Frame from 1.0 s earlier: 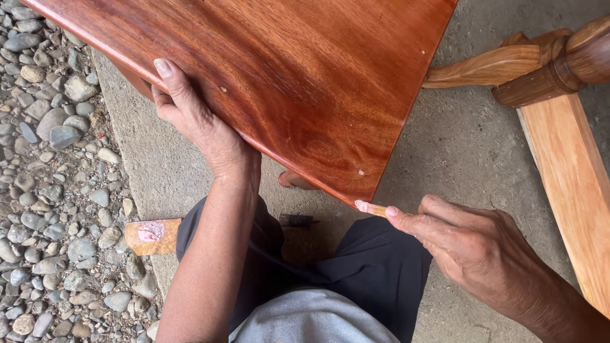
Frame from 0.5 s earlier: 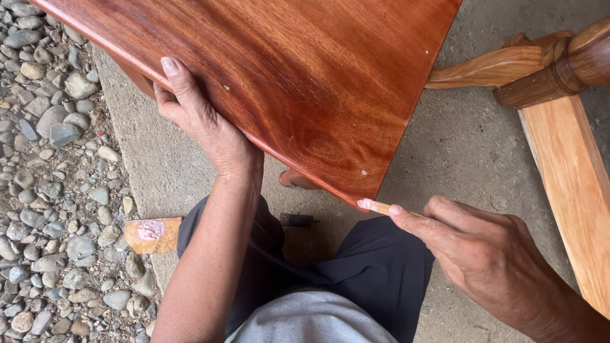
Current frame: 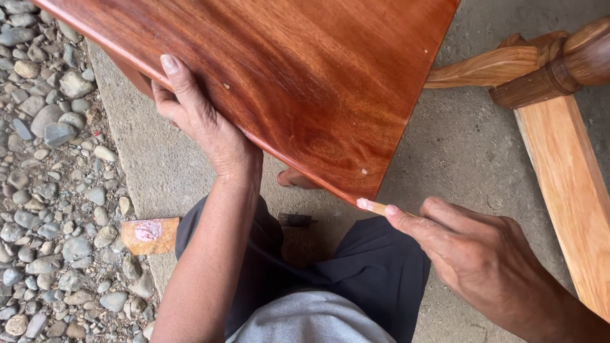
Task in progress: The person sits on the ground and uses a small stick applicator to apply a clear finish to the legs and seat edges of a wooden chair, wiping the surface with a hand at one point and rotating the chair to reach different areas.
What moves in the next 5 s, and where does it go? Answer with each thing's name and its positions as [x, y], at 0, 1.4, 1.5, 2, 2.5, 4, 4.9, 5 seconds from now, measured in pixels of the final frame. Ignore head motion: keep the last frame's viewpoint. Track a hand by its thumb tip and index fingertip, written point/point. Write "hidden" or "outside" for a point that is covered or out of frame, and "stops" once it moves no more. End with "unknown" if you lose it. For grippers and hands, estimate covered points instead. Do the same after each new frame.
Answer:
small wooden stick applicator with pink tip: [378, 208] [399, 209] [392, 208] [381, 205] [394, 210] [384, 204] [388, 209] [386, 205]
left hand: [168, 72]/[167, 62] [168, 74]/[163, 66] [168, 74]/[164, 65] [169, 73]/[163, 61] [170, 73]/[163, 61] [175, 74]/[164, 62] [179, 77]/[168, 65] [182, 79]/[169, 66]
right hand: [424, 241]/[394, 205] [425, 246]/[409, 214] [421, 242]/[407, 210] [418, 238]/[398, 203] [430, 246]/[410, 212] [415, 236]/[396, 204] stops

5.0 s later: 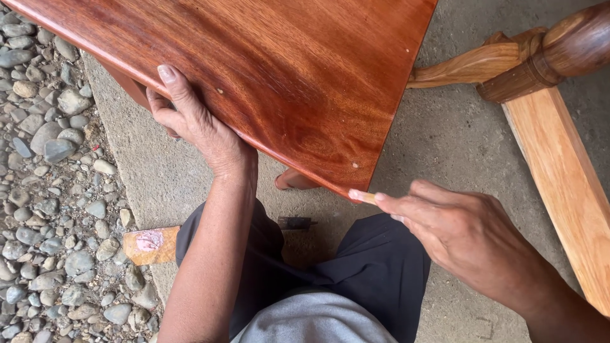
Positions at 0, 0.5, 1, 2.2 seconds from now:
small wooden stick applicator with pink tip: [371, 198] [459, 208] [490, 204] [469, 216]
left hand: [164, 85]/[154, 75] [196, 119]/[134, 103] [423, 286]/[426, 236] [311, 214]/[311, 197]
right hand: [395, 228]/[377, 196] [478, 225]/[464, 204] [500, 217]/[492, 204] [483, 204]/[464, 195]

